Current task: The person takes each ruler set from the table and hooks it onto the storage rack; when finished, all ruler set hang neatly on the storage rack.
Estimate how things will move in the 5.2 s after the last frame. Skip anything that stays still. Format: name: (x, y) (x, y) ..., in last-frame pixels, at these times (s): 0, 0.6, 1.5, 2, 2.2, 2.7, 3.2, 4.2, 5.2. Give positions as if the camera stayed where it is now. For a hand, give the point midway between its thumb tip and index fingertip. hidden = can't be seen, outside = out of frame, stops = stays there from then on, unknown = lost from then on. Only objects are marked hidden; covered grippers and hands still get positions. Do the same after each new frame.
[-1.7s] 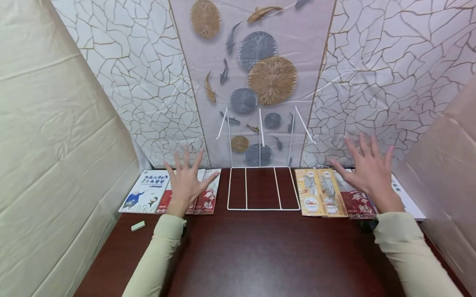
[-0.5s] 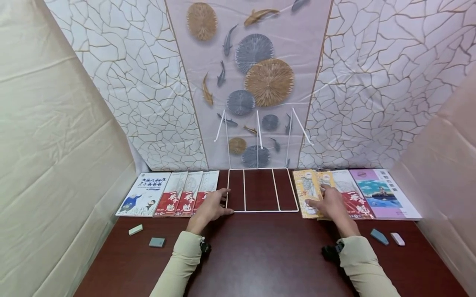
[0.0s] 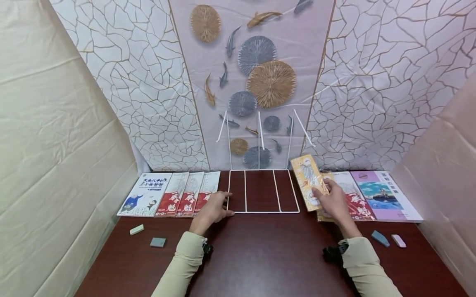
yellow ruler set packet: (309, 181) (306, 179) (311, 179) (310, 177) (306, 172) (301, 162) stops
yellow ruler set packet: (329, 195) (329, 195) (329, 195) (329, 195) (329, 195) (329, 195) (328, 197) (336, 173) (310, 176)
right hand: (321, 183) (314, 187) (314, 185) (313, 182) (310, 178) (306, 168) (330, 184) (341, 171) (318, 173)

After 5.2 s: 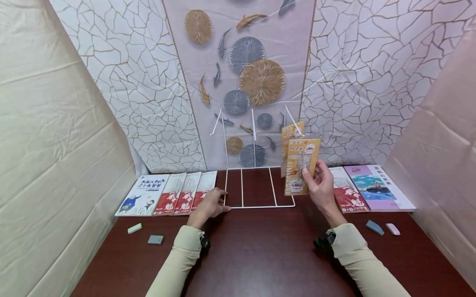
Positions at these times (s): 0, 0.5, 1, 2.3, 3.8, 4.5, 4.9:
yellow ruler set packet: (301, 167) (301, 167) (298, 163) (294, 158) stops
red and white ruler set packet: (345, 190) (345, 190) (345, 190) (333, 187) (332, 147) (258, 174) (259, 174)
right hand: (309, 165) (308, 166) (306, 158) (326, 187) (332, 150) (266, 175) (265, 176)

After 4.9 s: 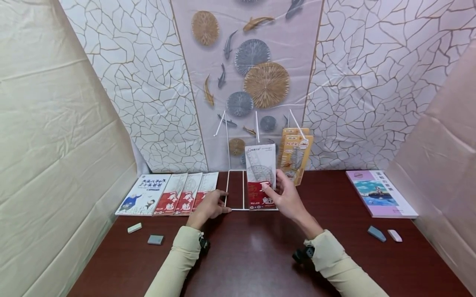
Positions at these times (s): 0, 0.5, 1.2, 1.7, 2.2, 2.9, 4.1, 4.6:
red and white ruler set packet: (262, 177) (262, 169) (256, 160) (260, 150) stops
red and white ruler set packet: (206, 191) (206, 191) (206, 191) (206, 191) (206, 191) (212, 194) (214, 194) (218, 176)
left hand: (235, 200) (235, 200) (235, 201) (235, 201) (235, 200) (222, 194) (217, 189) (217, 172)
right hand: (268, 178) (269, 173) (266, 165) (272, 186) (296, 196) (298, 202) stops

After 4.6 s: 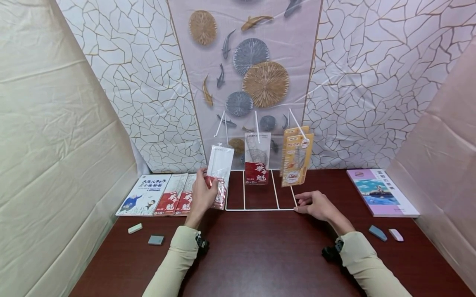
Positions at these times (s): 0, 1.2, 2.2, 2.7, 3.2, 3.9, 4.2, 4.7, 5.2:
red and white ruler set packet: (218, 177) (257, 178) (257, 168) stops
red and white ruler set packet: (187, 195) (187, 195) (187, 195) (187, 195) (193, 193) (199, 197) (200, 195) (199, 185) (203, 171)
left hand: (217, 173) (254, 178) (253, 171) (212, 182) (208, 195) (206, 197) (201, 193) (200, 181) (204, 171)

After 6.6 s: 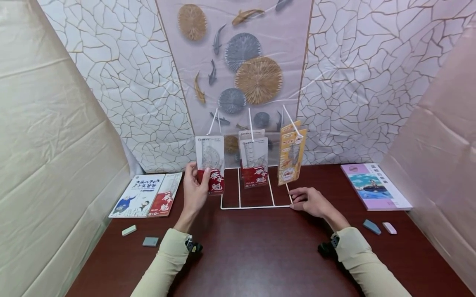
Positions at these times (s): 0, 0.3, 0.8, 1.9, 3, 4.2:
red and white ruler set packet: (210, 165) (213, 159) (213, 157) (219, 154) stops
red and white ruler set packet: (164, 195) (164, 195) (164, 195) (175, 195) (178, 183) (209, 167)
left hand: (211, 166) (214, 161) (211, 162) (184, 195) (178, 180) (209, 167)

